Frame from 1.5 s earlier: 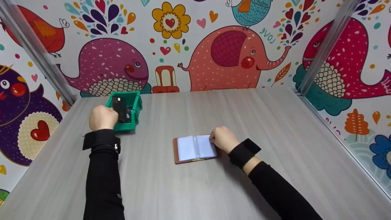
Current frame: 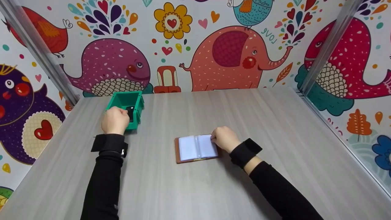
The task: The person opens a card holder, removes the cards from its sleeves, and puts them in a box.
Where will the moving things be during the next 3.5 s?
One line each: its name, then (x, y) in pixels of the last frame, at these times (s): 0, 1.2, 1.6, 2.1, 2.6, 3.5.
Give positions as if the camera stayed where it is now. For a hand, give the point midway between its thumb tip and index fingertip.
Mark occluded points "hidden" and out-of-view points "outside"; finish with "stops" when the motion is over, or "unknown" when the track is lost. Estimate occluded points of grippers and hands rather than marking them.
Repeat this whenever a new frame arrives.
left hand: (125, 115) (178, 144) (180, 148) stops
right hand: (212, 143) (213, 143) (212, 143) (212, 140) (211, 141) (204, 144)

